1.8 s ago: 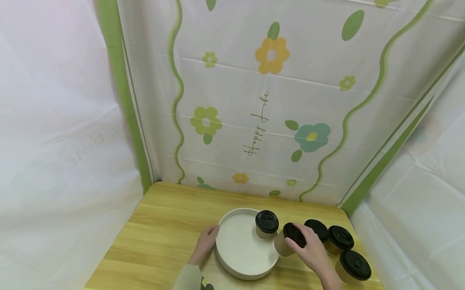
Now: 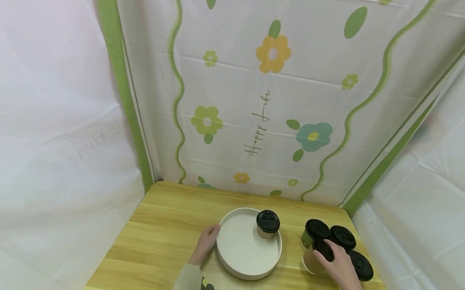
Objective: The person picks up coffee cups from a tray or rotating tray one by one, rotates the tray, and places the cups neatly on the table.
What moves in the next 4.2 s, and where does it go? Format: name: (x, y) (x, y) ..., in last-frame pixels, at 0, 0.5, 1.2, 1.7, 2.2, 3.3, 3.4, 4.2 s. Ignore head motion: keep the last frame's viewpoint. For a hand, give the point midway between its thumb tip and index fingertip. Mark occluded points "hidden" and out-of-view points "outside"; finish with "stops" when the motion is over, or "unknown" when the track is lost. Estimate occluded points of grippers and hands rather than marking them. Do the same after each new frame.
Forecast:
brown paper cup with black lid: (318, 256) (320, 260) (321, 262) stops
right hand: (321, 247) (323, 252) (321, 254) (320, 255) (319, 254) (326, 245) (324, 245) (306, 235)

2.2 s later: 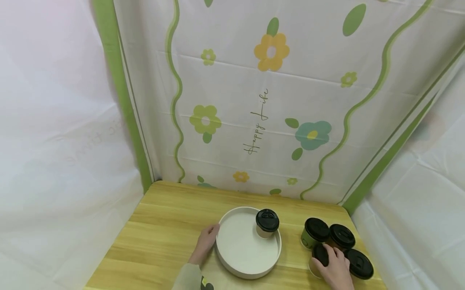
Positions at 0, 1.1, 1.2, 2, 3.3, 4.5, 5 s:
left hand: (217, 227) (217, 228) (217, 228) (217, 228) (217, 228) (213, 239) (215, 241)
right hand: (318, 253) (326, 244) (323, 244) (306, 234) (285, 246) stops

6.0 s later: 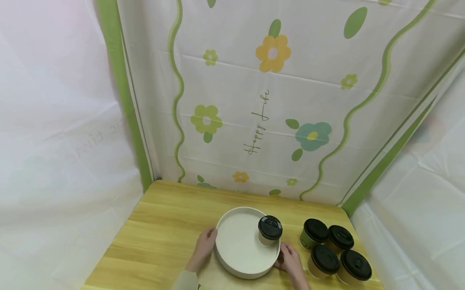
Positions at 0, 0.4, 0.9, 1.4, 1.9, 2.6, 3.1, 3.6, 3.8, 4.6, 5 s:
left hand: (215, 231) (212, 238) (216, 245) (214, 239) (213, 239) (214, 242) (215, 232) (216, 226) stops
right hand: (281, 245) (281, 245) (281, 246) (281, 246) (281, 245) (281, 246) (280, 247) (282, 247) (286, 245) (277, 233) (274, 233)

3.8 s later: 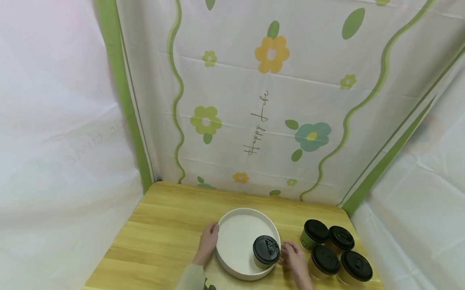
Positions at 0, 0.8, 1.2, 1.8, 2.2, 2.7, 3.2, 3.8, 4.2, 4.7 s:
right hand: (287, 246) (277, 234) (274, 234) (266, 238) (261, 240) (258, 244) (256, 250) (256, 251) (261, 247) (274, 239)

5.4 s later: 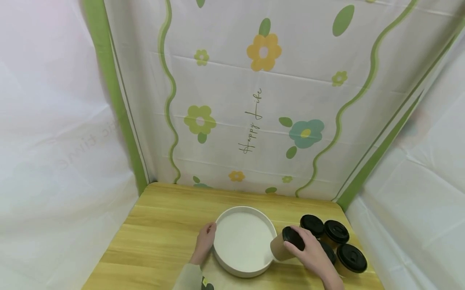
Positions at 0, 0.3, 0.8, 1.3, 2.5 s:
brown paper cup with black lid: (286, 244) (292, 247) (301, 261) (313, 272) (342, 277)
right hand: (288, 235) (294, 239) (302, 251) (315, 261) (344, 277)

